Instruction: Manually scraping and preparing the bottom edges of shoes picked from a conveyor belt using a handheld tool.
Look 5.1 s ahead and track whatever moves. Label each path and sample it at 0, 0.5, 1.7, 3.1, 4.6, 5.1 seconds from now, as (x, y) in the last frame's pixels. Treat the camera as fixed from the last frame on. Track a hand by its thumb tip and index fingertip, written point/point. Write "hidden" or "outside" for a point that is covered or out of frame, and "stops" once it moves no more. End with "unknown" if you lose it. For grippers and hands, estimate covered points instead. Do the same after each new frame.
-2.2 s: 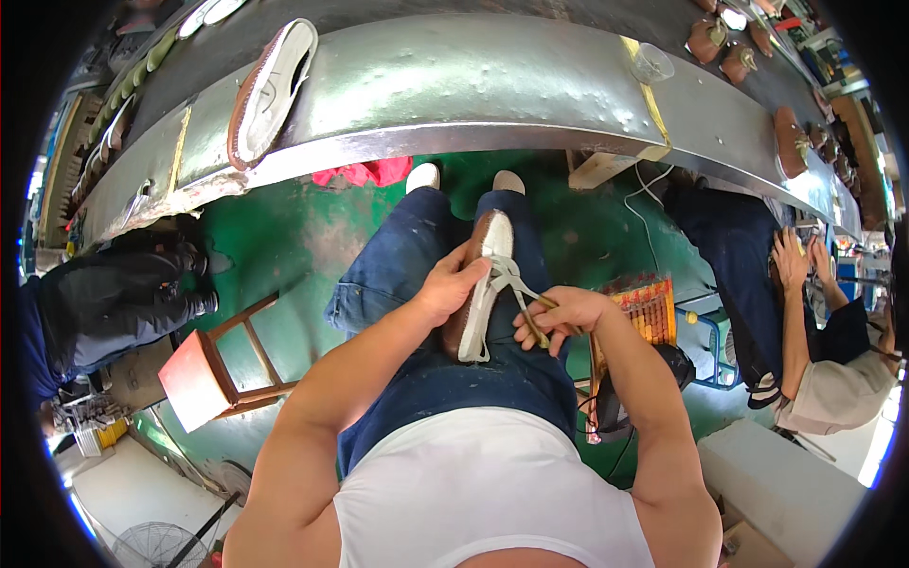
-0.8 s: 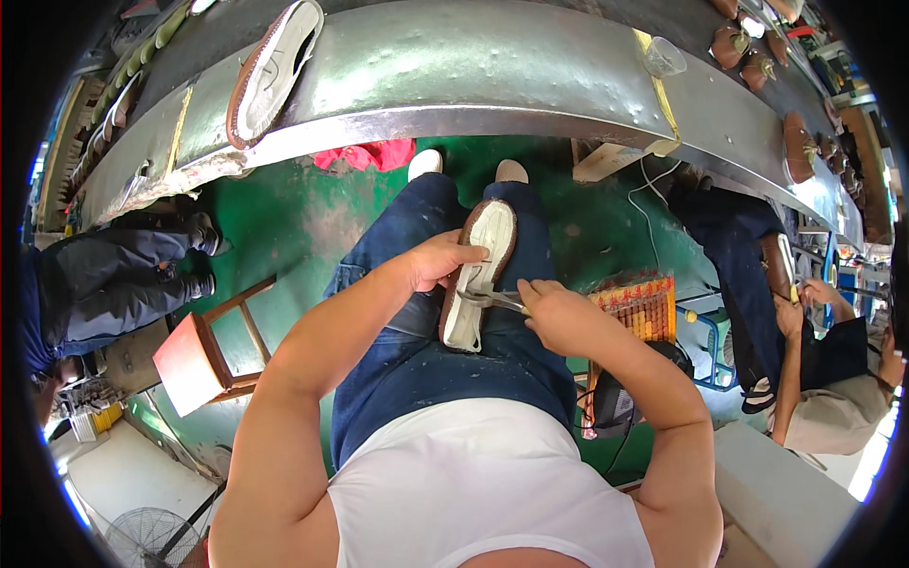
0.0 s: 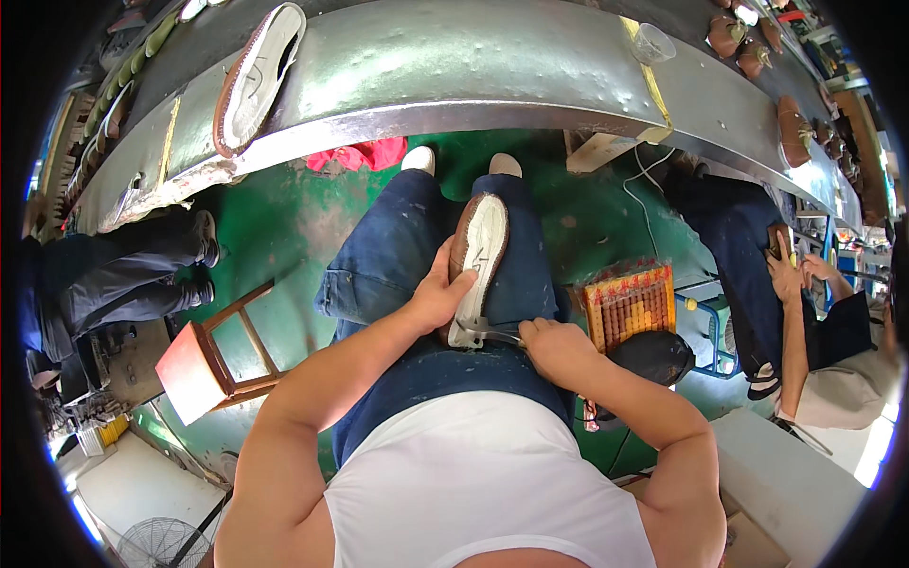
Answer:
metal lasting pliers: (500, 335) (528, 314) (563, 51) (486, 256) (492, 257) (542, 258)
brown shoe with white underside: (476, 270) (479, 267) outside outside stops
brown shoe with white underside: (259, 78) (259, 78) (259, 78) (442, 267) (455, 261) (479, 258)
left hand: (475, 273)/(459, 235) (473, 311)/(444, 262) outside (431, 224)/(428, 187) (435, 280)/(428, 230) (459, 297)/(453, 244)
right hand: (524, 347)/(533, 338) (546, 339)/(543, 345) (571, 76)/(593, 58) (483, 286)/(477, 289) (467, 273)/(481, 267) (540, 290)/(547, 287)

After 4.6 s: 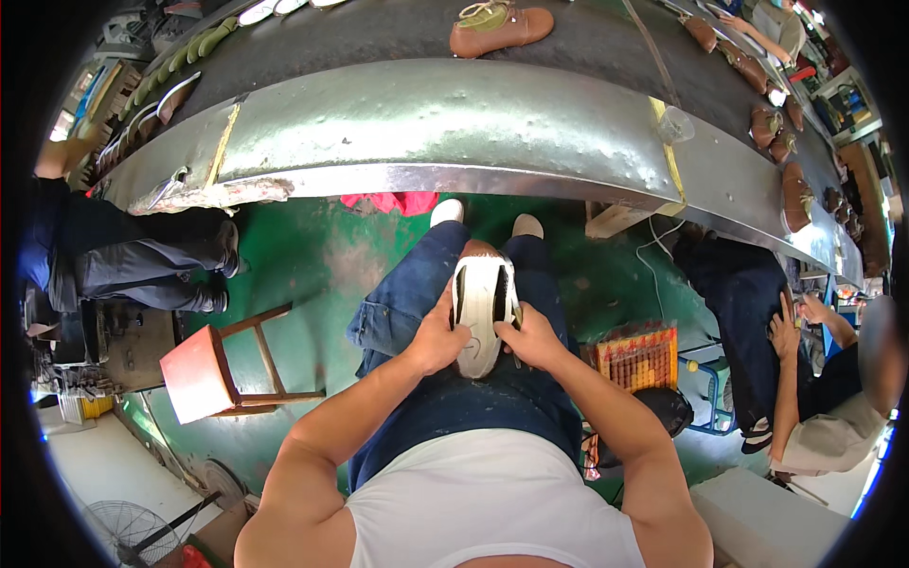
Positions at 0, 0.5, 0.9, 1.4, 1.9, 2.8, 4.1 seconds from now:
metal lasting pliers: (516, 310) (560, 313) (522, 331) (516, 334) (531, 310) (526, 289) (571, 311)
brown shoe with white underside: (481, 310) (502, 309) (508, 316) (506, 305) (507, 306) (495, 306) (489, 268)
left hand: (463, 325)/(461, 279) (482, 343)/(481, 294) (486, 318)/(495, 297) (472, 291)/(477, 290) (482, 301)/(482, 282) (475, 323)/(458, 296) (465, 288)/(496, 227)
right hand: (493, 322)/(504, 318) (557, 342)/(562, 341) (549, 353)/(550, 336) (533, 356)/(539, 343) (547, 331)/(553, 298) (532, 307)/(549, 313) (558, 331)/(556, 334)

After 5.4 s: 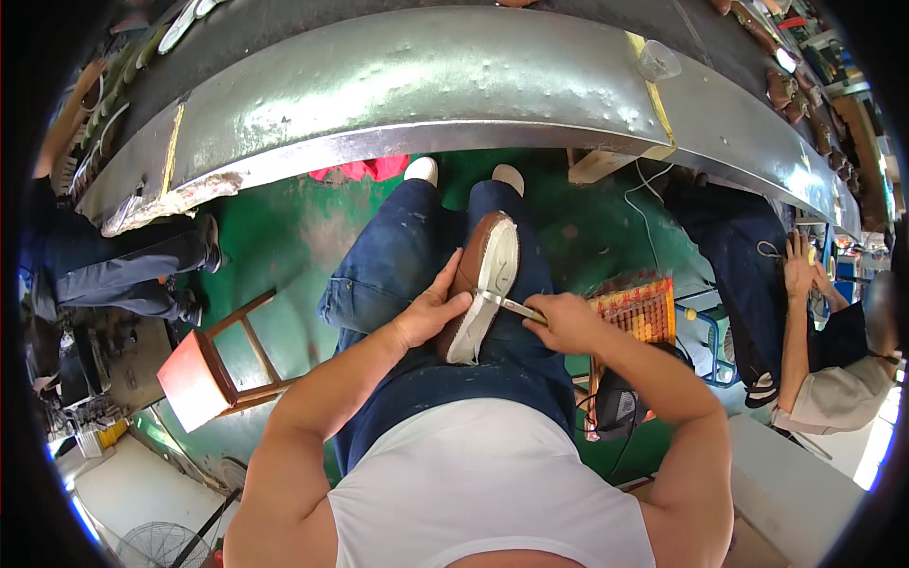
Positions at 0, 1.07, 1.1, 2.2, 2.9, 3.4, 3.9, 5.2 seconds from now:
metal lasting pliers: (514, 307) (539, 284) (539, 277) (552, 228) (569, 66) (564, 65) (563, 68) (590, 122)
brown shoe with white underside: (480, 287) (479, 280) (479, 281) (469, 270) (444, 78) outside outside outside
left hand: (471, 296)/(463, 253) (477, 285)/(485, 248) (478, 284)/(486, 247) (451, 296)/(447, 251) (394, 120)/(375, 87) (493, 6)/outside (495, 14)/outside outside
right hand: (526, 323)/(529, 311) (537, 299)/(532, 311) (540, 295)/(537, 307) (559, 259)/(560, 258) (576, 81)/(594, 66) (576, 81)/(593, 66) (573, 85)/(589, 69) (598, 137)/(611, 109)

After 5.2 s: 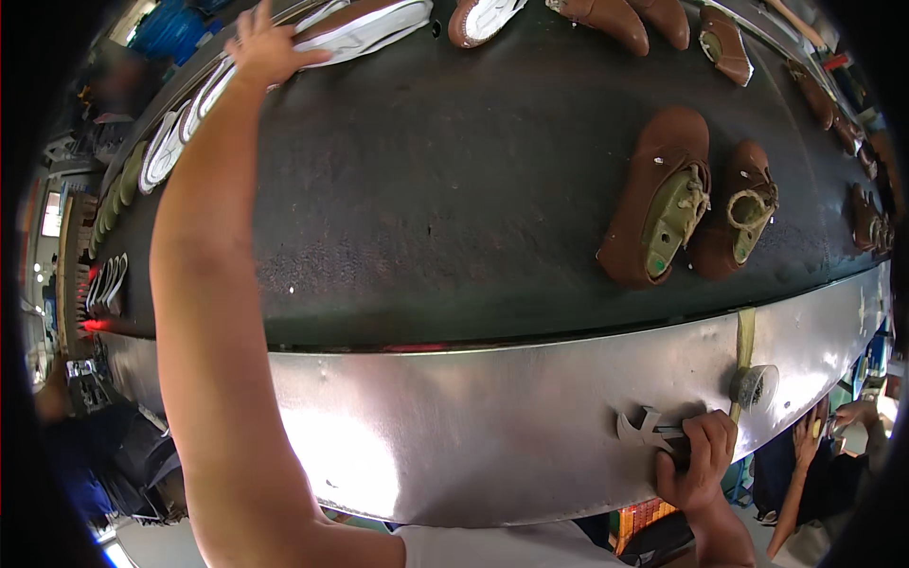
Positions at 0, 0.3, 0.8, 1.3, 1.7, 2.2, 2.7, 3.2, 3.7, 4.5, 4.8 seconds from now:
metal lasting pliers: (662, 435) (652, 429) (628, 406) (619, 435) (593, 512) (542, 533) (539, 536) (531, 506) (544, 520) (555, 482) (562, 513)
brown shoe with white underside: (362, 28) (328, 49) (312, 395) (353, 475) outside outside outside outside outside outside outside
brown shoe with white underside: (305, 17) (285, 42) (250, 331) (257, 377) stops
left hand: (325, 54)/(278, 24) (310, 74)/(269, 78) (267, 400)/(232, 372) (395, 389)/(336, 316) (484, 539)/(476, 505) (499, 522)/(498, 489) (498, 508)/(499, 480) (492, 496)/(493, 476) (503, 486)/(505, 463) (498, 531)/(515, 490) (509, 537)/(494, 489)
right hand: (664, 455)/(688, 424) (658, 450)/(681, 420) (644, 428)/(668, 401) (620, 459)/(655, 432) (579, 535)/(576, 521) (539, 555)/(533, 543) (536, 548)/(531, 546) (537, 522)/(544, 506) (544, 542)/(549, 533) (540, 510)/(547, 492) (567, 536)/(574, 517)

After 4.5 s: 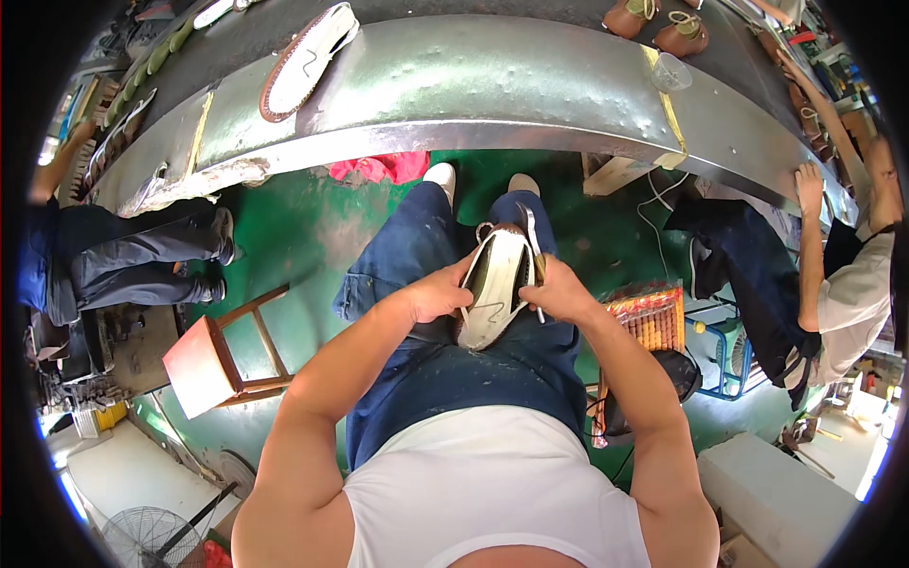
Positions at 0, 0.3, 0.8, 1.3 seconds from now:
metal lasting pliers: (535, 253) (545, 290) (513, 313) (518, 311)
left hand: (473, 300)/(494, 254) (484, 325)/(470, 264) (461, 285)/(473, 278) (463, 283)/(464, 268)
right hand: (520, 290)/(527, 276) (554, 321)/(559, 306) (549, 337)/(548, 322) (543, 333)/(537, 301)

